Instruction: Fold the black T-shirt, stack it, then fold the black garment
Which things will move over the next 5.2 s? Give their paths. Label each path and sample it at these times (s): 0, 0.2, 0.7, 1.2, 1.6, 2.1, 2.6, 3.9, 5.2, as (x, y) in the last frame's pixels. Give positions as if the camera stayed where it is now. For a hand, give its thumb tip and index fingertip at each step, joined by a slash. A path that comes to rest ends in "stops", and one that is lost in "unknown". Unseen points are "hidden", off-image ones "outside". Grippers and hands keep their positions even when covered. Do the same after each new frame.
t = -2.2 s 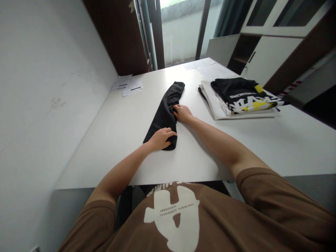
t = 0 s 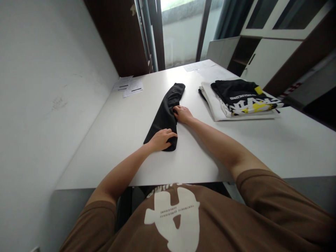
left hand: (169, 142)/(177, 138) (169, 142)/(177, 138) (169, 142)/(177, 139) (168, 142)/(177, 138) (168, 142)/(177, 138) (169, 142)/(177, 139) (168, 142)/(177, 138) (167, 139)/(174, 136) (160, 140)/(170, 127)

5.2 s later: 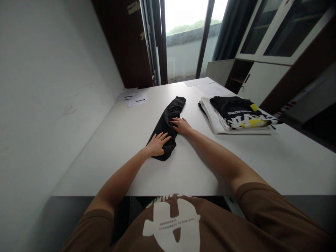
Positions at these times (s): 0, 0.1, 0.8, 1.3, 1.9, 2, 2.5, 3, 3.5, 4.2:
left hand: (161, 150)/(171, 137) (161, 150)/(171, 137) (167, 149)/(175, 148) (172, 146)/(174, 148) (167, 143)/(169, 142) stops

